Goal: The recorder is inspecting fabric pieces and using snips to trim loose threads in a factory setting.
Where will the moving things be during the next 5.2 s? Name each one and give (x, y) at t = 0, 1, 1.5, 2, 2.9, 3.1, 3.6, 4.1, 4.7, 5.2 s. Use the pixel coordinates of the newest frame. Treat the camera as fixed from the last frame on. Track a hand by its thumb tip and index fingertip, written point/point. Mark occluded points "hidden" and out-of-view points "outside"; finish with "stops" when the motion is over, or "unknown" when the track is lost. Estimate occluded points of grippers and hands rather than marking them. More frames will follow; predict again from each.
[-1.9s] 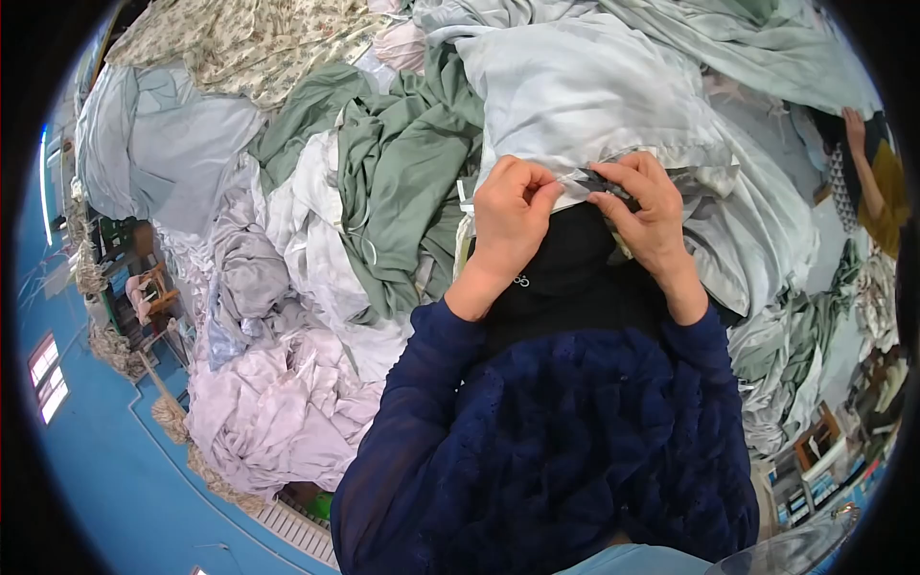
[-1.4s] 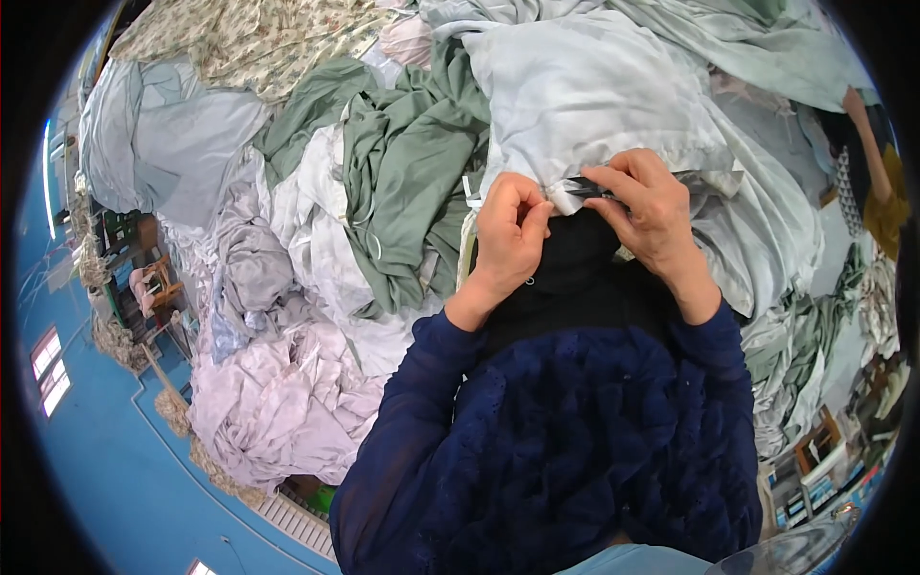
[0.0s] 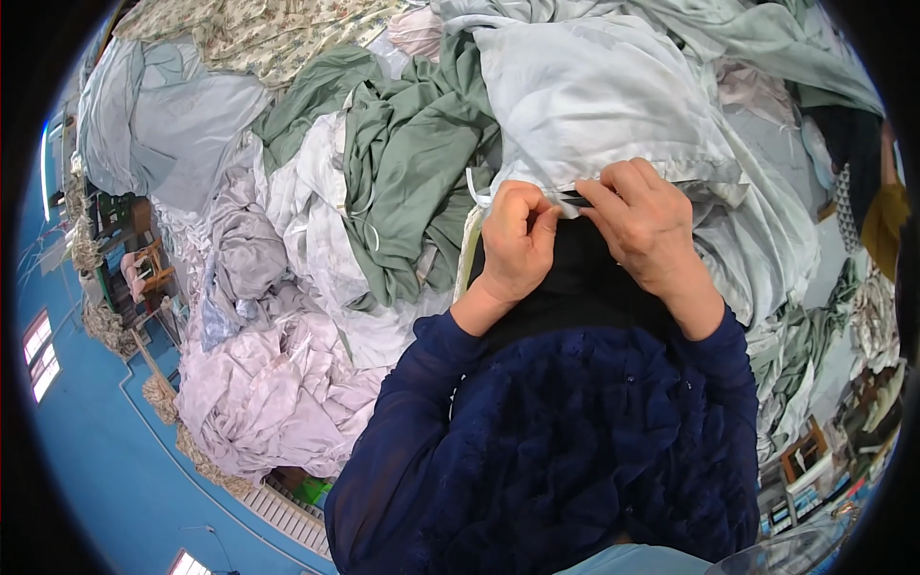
black thread snips: (578, 198) (573, 195) (566, 193) (594, 184) (638, 187) (630, 187) (618, 181) stops
pale gray and green fabric piece: (597, 103) (601, 104) (597, 104) (597, 103) (599, 104) (602, 104) (615, 106) (618, 105) stops
right hand: (597, 214)/(589, 186) (596, 212)/(586, 182) (588, 207)/(583, 189) (609, 197)/(605, 175) (617, 195)/(624, 164) (610, 197)/(616, 162) (601, 186)/(609, 166) stops

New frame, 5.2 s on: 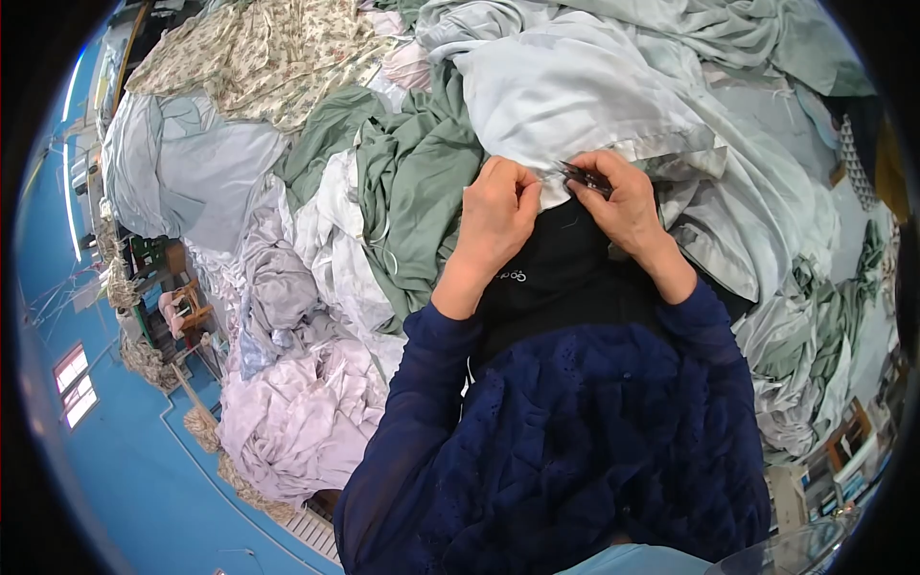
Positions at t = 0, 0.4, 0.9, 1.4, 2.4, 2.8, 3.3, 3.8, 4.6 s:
black thread snips: (586, 177) (586, 179) (555, 191) (555, 189) (662, 185) (662, 187) (695, 166) (705, 168) (696, 175)
pale gray and green fabric piece: (575, 95) (574, 95) (569, 98) (566, 100) (588, 102) (589, 110) (578, 103) (565, 112) (564, 125)
left hand: (534, 186)/(524, 185) (526, 202)/(519, 207) (527, 208)/(518, 213) (526, 208)/(520, 213) (598, 241)/(576, 234) (625, 276)/(615, 266) (525, 185)/(524, 164) (460, 225)/(466, 204) (461, 249)/(465, 243)
right hand: (577, 183)/(578, 165) (579, 186)/(578, 165) (564, 203)/(554, 177) (567, 195)/(558, 173) (651, 185)/(654, 162) (639, 183)/(643, 163) (688, 164)/(680, 136) (696, 161)/(696, 155) (692, 177)/(691, 162)

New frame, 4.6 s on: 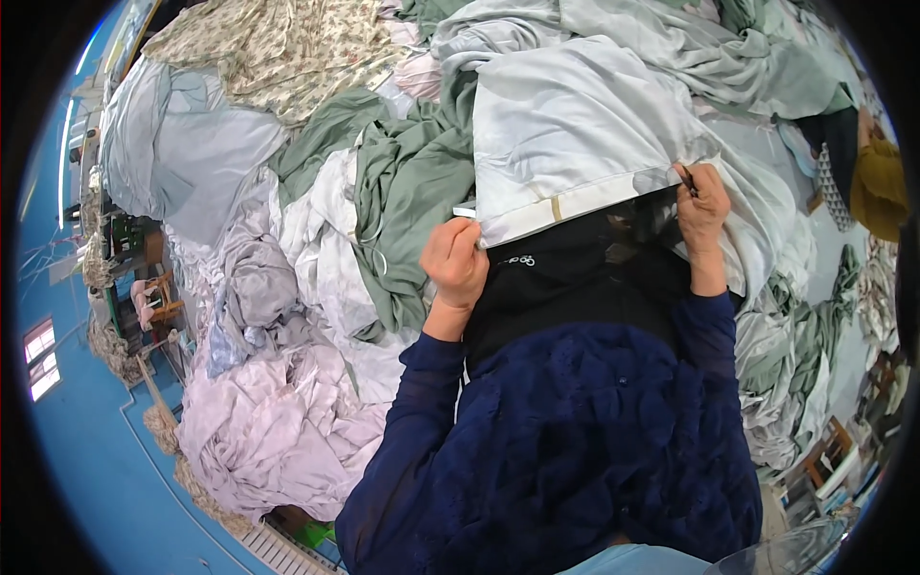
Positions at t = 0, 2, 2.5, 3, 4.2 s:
pale gray and green fabric piece: (578, 126) (593, 123) (591, 122) (598, 121) (617, 127)
left hand: (470, 235)/(477, 226) (543, 200)/(538, 204) (528, 199)/(527, 197) (569, 223)/(559, 217) (595, 235)/(596, 231)

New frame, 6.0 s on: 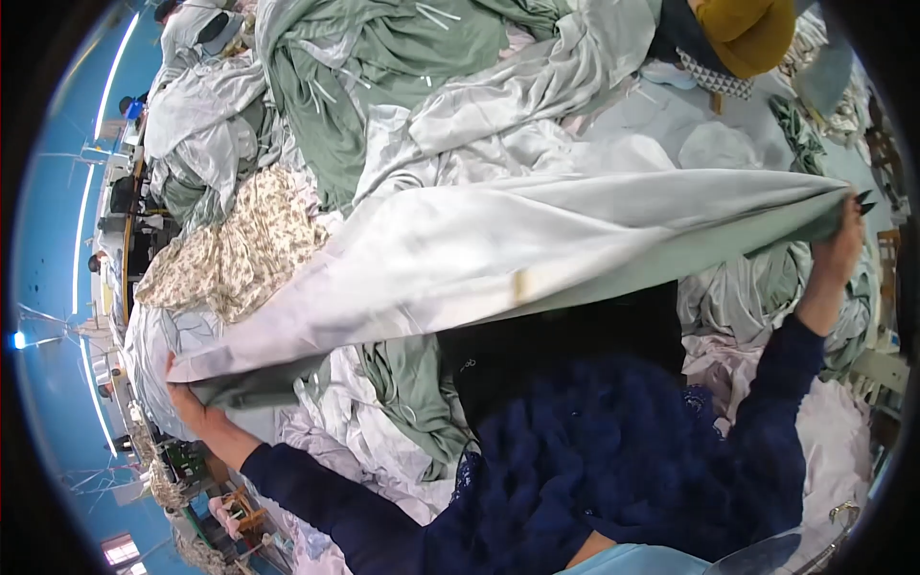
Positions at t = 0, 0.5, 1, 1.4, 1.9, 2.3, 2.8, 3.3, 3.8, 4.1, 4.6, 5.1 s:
black thread snips: (862, 204) (812, 191) (742, 181) (677, 177) (692, 178) (572, 206) (578, 209) (566, 270) (576, 214) (559, 210) (536, 210) (608, 163)
pale gray and green fabric piece: (517, 241) (528, 213) (526, 210) (528, 193) (541, 190) (530, 198) (530, 197) (496, 217) (510, 207) (504, 208) (463, 220) (448, 220)
left hand: (175, 367)/(172, 352) (309, 279)/(308, 275) (327, 273)/(328, 273) (344, 245)/(339, 234) (473, 213)/(472, 198) (536, 212)/(533, 202) (539, 208)/(541, 211) (512, 199)/(509, 186) (391, 265)/(391, 259) (378, 280)/(378, 274) (404, 268)/(387, 248) (384, 241)/(385, 248)
right hand: (829, 195)/(834, 184) (752, 135)/(768, 152) (734, 157)/(744, 164) (654, 178)/(660, 161) (669, 171)/(669, 176) (557, 209)/(557, 196) (563, 207)/(563, 202) (578, 275)/(562, 265) (574, 219)/(571, 202) (564, 215)/(567, 209) (528, 219)/(523, 201) (593, 180)/(596, 176)

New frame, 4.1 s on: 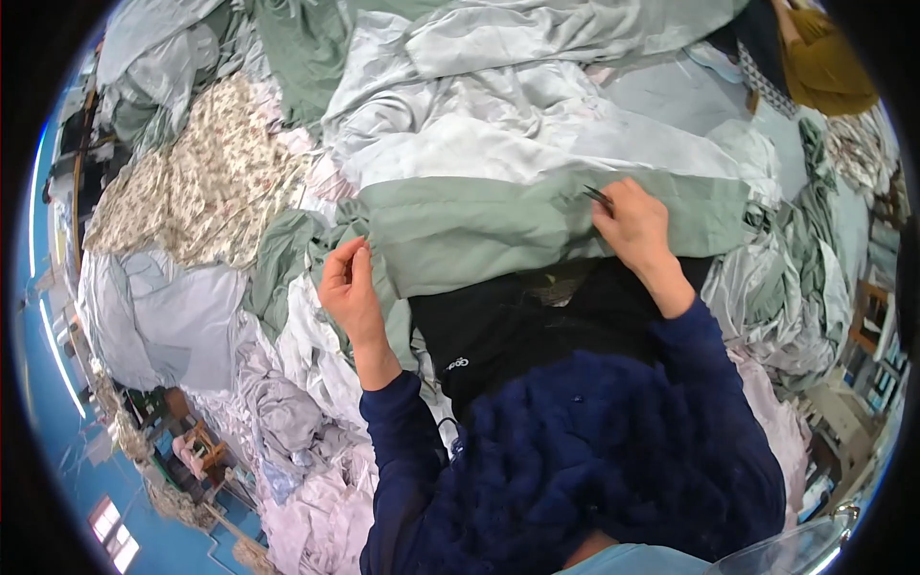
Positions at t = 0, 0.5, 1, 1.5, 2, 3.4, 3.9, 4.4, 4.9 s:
black thread snips: (599, 198) (573, 191) (668, 164) (642, 126) (529, 227) (511, 217) (511, 217) (511, 217) (536, 220)
pale gray and green fabric piece: (535, 180) (476, 179) (459, 180) (470, 187) (490, 177) (496, 166) stops
left hand: (362, 249)/(363, 240) (388, 220)/(370, 192) (371, 195)/(371, 203) (447, 236)/(453, 232) (494, 231)/(500, 226) (491, 222)/(496, 215) (489, 220)/(496, 216) (489, 219)/(495, 216) (496, 223)/(498, 216)
right hand: (603, 206)/(610, 201) (560, 199)/(559, 175) (644, 174)/(649, 170) (627, 118)/(630, 105) (511, 227)/(510, 210) (509, 224)/(506, 199) unknown

